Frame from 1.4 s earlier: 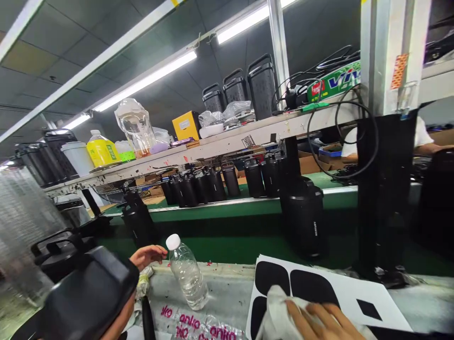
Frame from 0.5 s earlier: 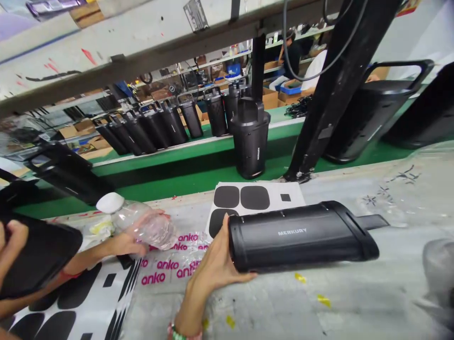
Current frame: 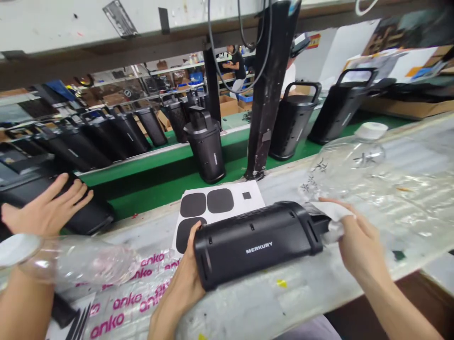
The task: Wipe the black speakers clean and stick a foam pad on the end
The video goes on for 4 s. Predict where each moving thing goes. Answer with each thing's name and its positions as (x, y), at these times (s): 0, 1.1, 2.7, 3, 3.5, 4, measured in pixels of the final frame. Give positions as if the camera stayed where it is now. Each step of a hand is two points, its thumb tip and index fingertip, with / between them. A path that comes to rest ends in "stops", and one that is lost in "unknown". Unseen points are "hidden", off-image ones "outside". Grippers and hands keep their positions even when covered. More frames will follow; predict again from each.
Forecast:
black speaker with handle: (259, 245) (252, 245) (244, 244) (247, 242) (251, 240) (266, 244)
white wiping cloth: hidden (314, 214) (304, 207) (302, 207) (308, 209) (336, 248)

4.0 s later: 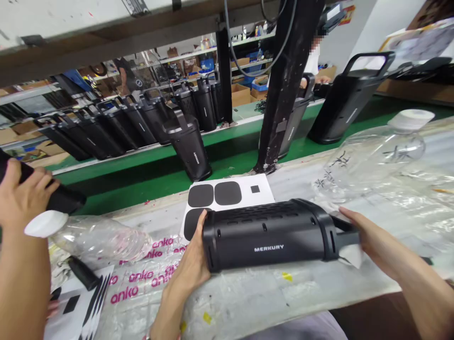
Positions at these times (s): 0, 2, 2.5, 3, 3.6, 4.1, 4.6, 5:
black speaker with handle: (273, 237) (285, 236) outside (306, 263) (262, 196) (250, 181) (251, 189) (251, 190)
white wiping cloth: (350, 247) (348, 213) hidden hidden (255, 98) (268, 143) (301, 149) (327, 154)
left hand: (215, 260)/(203, 214) (245, 283)/(216, 214) outside/(182, 242) (261, 321)/(188, 238) (274, 213)/(226, 131) (250, 203)/(228, 137) (247, 198)/(220, 137) (245, 200)/(223, 138)
right hand: (335, 210)/(329, 217) (361, 204)/(353, 210) unknown

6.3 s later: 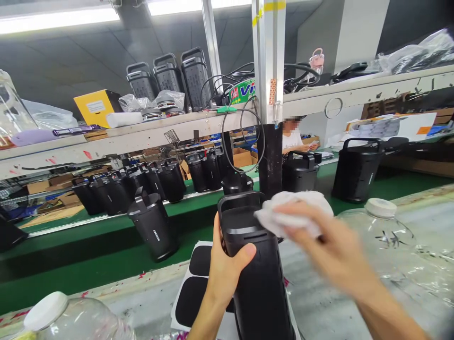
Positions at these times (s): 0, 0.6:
white wiping cloth: (294, 212) (320, 253)
left hand: (255, 243)/(223, 211) (246, 238)/(219, 210)
right hand: (281, 220)/(268, 208) (296, 210)/(291, 209)

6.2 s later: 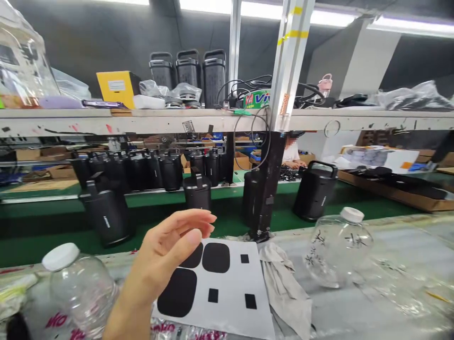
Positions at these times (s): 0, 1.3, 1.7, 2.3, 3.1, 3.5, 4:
black speaker with handle: (253, 196) (227, 206) (234, 205) (206, 216) (179, 227) (173, 235) (167, 225)
black cable with green plug: (250, 139) (250, 139) (250, 139) (250, 139) (250, 139) (246, 171) (239, 88)
left hand: (200, 227)/(206, 218) (186, 225)/(185, 212) (157, 222)/(190, 188) unknown

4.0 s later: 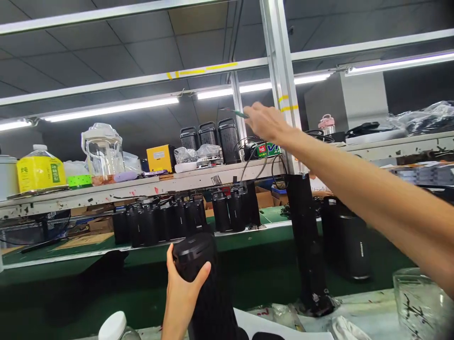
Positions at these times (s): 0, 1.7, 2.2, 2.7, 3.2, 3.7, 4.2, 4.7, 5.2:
black speaker with handle: (206, 288) (209, 258) (211, 262) (214, 290) (212, 297) (217, 295) (271, 289) (302, 313) (330, 329)
black foam pad: hidden hidden hidden hidden outside (300, 309) (331, 246) (376, 273) (342, 293)
black cable with green plug: (254, 146) (277, 157) stops
left hand: (204, 257)/(171, 243) (211, 256)/(186, 243) (213, 256)/(186, 242) (209, 254)/(183, 242) (209, 256)/(181, 241) (217, 259)/(186, 240) (284, 311)/(242, 257) outside/(262, 257) outside/(269, 254)

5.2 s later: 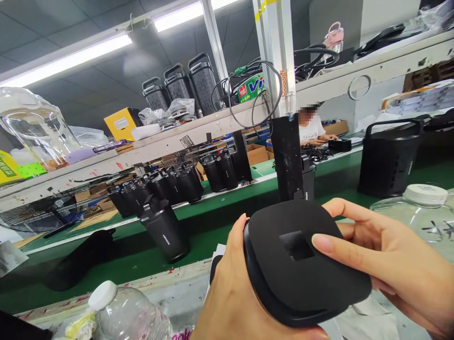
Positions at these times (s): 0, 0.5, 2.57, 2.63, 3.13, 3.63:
black speaker with handle: (298, 269) (299, 271) (308, 274) (304, 273) (291, 261) (283, 254)
black foam pad: (306, 257) (303, 261) (310, 267) (307, 265) (293, 254) (285, 249)
left hand: (315, 335)/(244, 212) (316, 335)/(245, 212) (327, 338)/(258, 215) (324, 334)/(264, 216) (296, 297)/(257, 216) (290, 284)/(255, 213)
right hand: (317, 259)/(311, 229) (313, 261)/(306, 232) (303, 246)/(311, 238) (301, 246)/(310, 239) (291, 234)/(301, 234) unknown

